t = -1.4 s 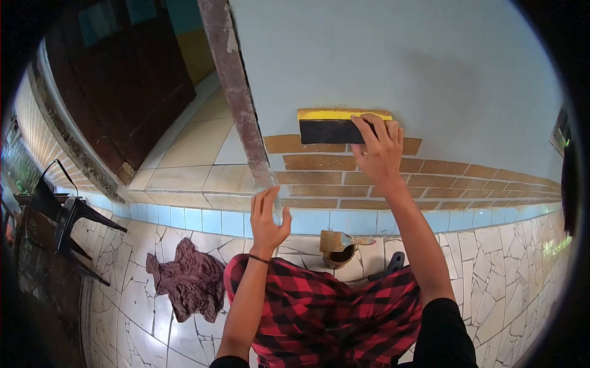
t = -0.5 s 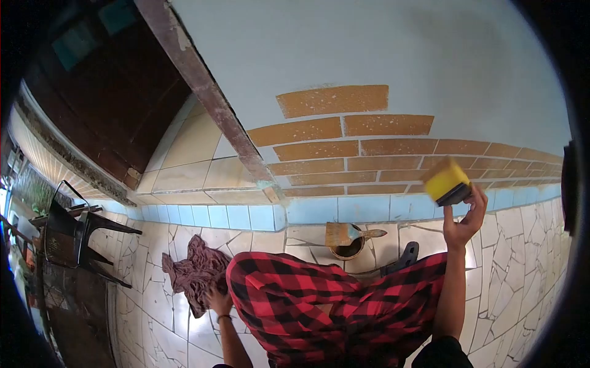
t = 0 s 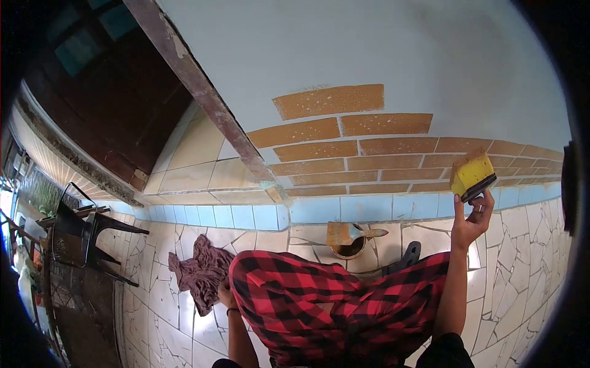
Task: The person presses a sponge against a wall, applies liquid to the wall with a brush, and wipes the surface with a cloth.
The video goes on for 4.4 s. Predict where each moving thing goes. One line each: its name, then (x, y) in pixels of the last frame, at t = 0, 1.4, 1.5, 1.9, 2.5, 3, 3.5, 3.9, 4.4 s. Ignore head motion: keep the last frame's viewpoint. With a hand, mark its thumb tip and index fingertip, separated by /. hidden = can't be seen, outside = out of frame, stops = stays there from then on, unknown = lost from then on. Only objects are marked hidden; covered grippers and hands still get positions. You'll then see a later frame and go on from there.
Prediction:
yellow sponge with black backing: (473, 175) (455, 174) (457, 173) (456, 176) (413, 181) (328, 127) (307, 120) (305, 118) (320, 117)
left hand: (233, 281)/(228, 279) (219, 279)/(220, 279) (215, 275)/(214, 275) (229, 274)/(228, 275) (214, 236)/(207, 234) (274, 157)/(254, 138) (287, 157)/(267, 131) (289, 156)/(266, 129) unknown
right hand: (458, 197)/(482, 186) (446, 201)/(466, 186) (446, 200)/(467, 185) (444, 203)/(467, 186) (431, 203)/(447, 185) (361, 148)/(339, 139) (351, 142)/(330, 134) (347, 140)/(327, 131) (347, 137)/(325, 128)

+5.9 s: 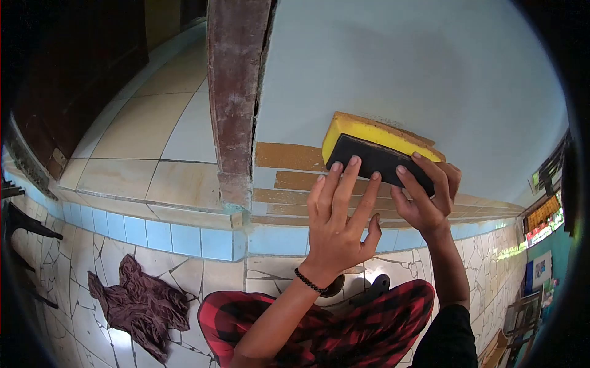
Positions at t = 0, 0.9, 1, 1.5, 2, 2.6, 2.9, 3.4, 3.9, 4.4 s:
left hand: (369, 217)/(378, 178) (369, 216)/(378, 174) (370, 216)/(378, 173) (371, 217)/(379, 174) (372, 219)/(379, 172) (370, 213)/(378, 161) (363, 205)/(378, 155) (361, 206)/(380, 155) (366, 209)/(380, 156) (381, 205)/(386, 167)
right hand: (401, 183)/(398, 171) (402, 180)/(400, 169) (401, 179)/(398, 169) (400, 176)/(397, 169) (396, 173)/(397, 169) (393, 165)/(394, 159) (390, 159)/(392, 152) (390, 167)/(397, 153) (395, 172)/(401, 157) (398, 174)/(405, 160)

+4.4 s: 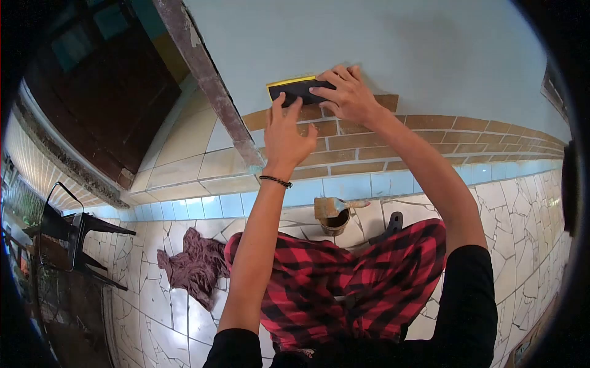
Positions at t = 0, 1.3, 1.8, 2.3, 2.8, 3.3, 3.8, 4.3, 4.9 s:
yellow sponge with black backing: (301, 89) (345, 183) (279, 194) (290, 210) (302, 211) (305, 209) (320, 217) (339, 215) (353, 211)
paintbrush: (338, 205) (338, 205) (338, 205) (336, 207) (381, 172) (413, 166) (413, 168) (430, 173) (442, 166)
small paint can: (334, 221) (334, 221) (334, 221) (334, 221) (334, 221) (334, 221) (351, 217) (366, 212) (383, 207)
left hand: (309, 125)/(300, 101) (313, 190)/(324, 179) (253, 192)/(270, 186) (269, 202)/(284, 195) (285, 204)/(297, 195) (291, 200)/(303, 194) (307, 210)/(323, 205) (331, 211)/(341, 204) (344, 200)/(357, 200)
right hand: (325, 103)/(315, 92) (337, 207)/(346, 185) (357, 203)/(362, 182) (354, 211)/(352, 202) (394, 177)/(398, 168) (426, 170)/(429, 163) (428, 169)/(429, 163) (446, 177)/(447, 172) (459, 175)/(459, 169)

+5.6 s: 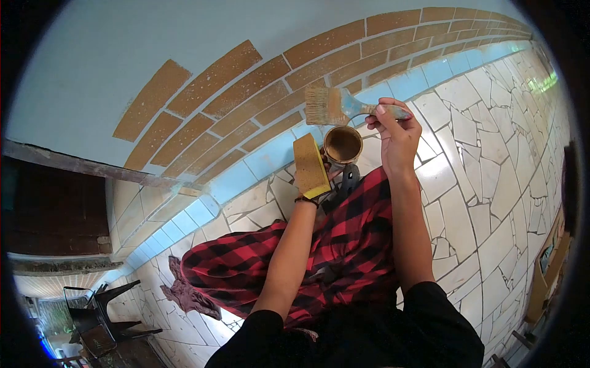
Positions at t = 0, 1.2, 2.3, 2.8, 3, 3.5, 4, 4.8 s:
yellow sponge with black backing: (312, 167) (282, 167) (225, 192) (243, 192) (258, 180) (274, 187) (277, 183) (284, 188)
paintbrush: (350, 107) (452, 168) (467, 198) (487, 134) (497, 67) (356, 89) (341, 119) (332, 130)
left hand: (306, 155)/(316, 151) (251, 166)/(276, 129) (207, 177)/(218, 149) (207, 192)/(230, 161) (226, 177)/(253, 148) (252, 181)/(267, 157) (246, 186)/(259, 166) (249, 187)/(263, 169)
right hand: (380, 107)/(380, 99) (442, 191)/(444, 182) (459, 192)/(448, 202) (479, 141)/(471, 148) (493, 88)/(486, 91) (384, 106)/(383, 114) (360, 132)/(361, 125) (463, 216)/(469, 211)

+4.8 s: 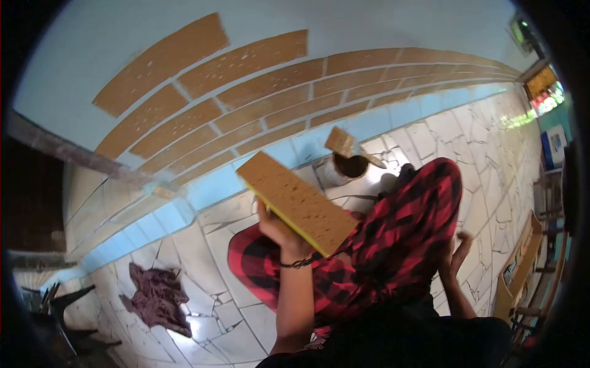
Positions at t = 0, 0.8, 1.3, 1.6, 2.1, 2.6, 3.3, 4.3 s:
yellow sponge with black backing: (297, 203) (299, 200) (292, 223) (246, 238) (339, 105) (322, 119) (324, 140) (373, 142)
maroon cloth: (157, 297) (157, 297) (157, 297) (157, 297) (156, 298) (233, 315) (214, 338) (202, 230)
left hand: (255, 198)/(274, 180) (258, 196)/(277, 178) (255, 253)/(256, 220) (215, 292)/(199, 250) (186, 290)/(178, 295) (180, 328)/(178, 335) (150, 364)/(138, 357) (114, 175)/(77, 133)
right hand: (452, 238)/(457, 233) (442, 241)/(442, 245) (347, 239)/(349, 195) (323, 228)/(305, 192) (392, 130)/(369, 111) (378, 131)/(359, 111) (394, 146)/(371, 126) (432, 163)/(419, 127)

